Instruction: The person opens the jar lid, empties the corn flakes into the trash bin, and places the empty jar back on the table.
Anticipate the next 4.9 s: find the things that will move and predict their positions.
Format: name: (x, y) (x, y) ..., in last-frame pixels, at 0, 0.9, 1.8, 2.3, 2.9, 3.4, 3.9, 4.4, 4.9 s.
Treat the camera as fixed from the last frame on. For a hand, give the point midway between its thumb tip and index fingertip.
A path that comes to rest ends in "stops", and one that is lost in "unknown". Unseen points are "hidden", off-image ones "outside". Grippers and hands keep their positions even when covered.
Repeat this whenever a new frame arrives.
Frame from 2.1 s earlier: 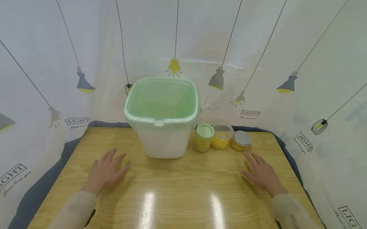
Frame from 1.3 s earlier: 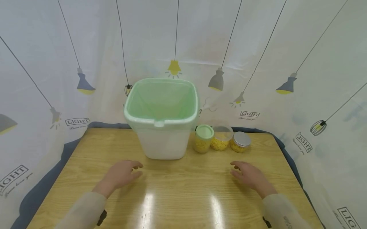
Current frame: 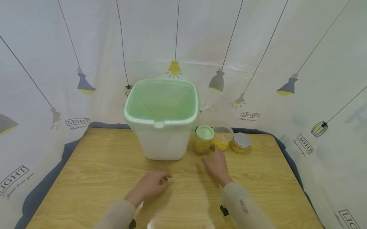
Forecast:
clear glass jar: (202, 143) (202, 141) (201, 147) (207, 159) (198, 179) (189, 184) (188, 183) hidden hidden
light green jar lid: (205, 132) (204, 132) (203, 138) (208, 149) (199, 168) (188, 176) (186, 173) (186, 172) (186, 168)
left hand: (172, 177) (174, 179) (173, 176) (175, 172) (187, 164) (195, 173) (194, 172) (195, 170) (195, 165)
right hand: (207, 149) (202, 139) (201, 142) (204, 152) (196, 171) (183, 174) (182, 171) (185, 170) (185, 168)

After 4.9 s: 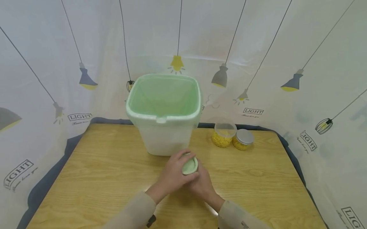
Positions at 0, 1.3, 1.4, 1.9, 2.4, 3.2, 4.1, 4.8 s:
left hand: (197, 162) (197, 164) (197, 164) (195, 169) (196, 165) (197, 170) (197, 166) (197, 160)

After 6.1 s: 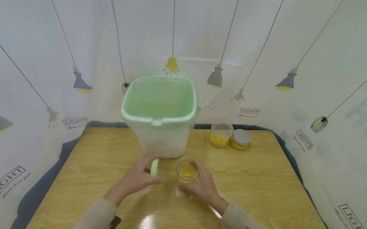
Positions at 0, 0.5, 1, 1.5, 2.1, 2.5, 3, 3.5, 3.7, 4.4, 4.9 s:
light green jar lid: (155, 168) (148, 169) (140, 167) (124, 164) (109, 163) (108, 162) (107, 163) (105, 162) (106, 161) (108, 163) (108, 163)
left hand: (166, 164) (158, 165) (145, 163) (129, 159) (115, 158) (112, 159) (110, 160) (111, 158) (112, 155) (115, 120) (125, 101)

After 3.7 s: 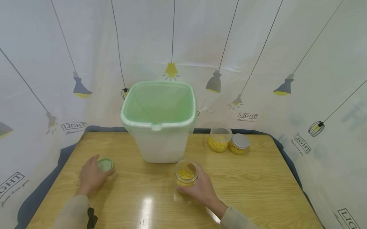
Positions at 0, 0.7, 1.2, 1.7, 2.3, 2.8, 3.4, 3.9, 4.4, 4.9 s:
clear glass jar: (186, 176) (191, 174) (192, 175) (192, 175) (192, 176) (194, 173) (197, 167) (203, 159) (212, 142) (216, 122)
left hand: (111, 159) (115, 124) (124, 105) (127, 109) (136, 117) stops
right hand: (184, 172) (188, 170) (189, 171) (189, 172) (190, 172) (192, 169) (194, 164) (200, 156) (208, 144) (212, 126)

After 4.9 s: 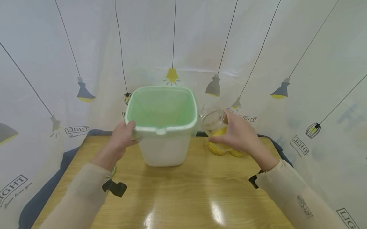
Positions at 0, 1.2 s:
clear glass jar: (216, 124) (199, 103)
right hand: (212, 128) (195, 105)

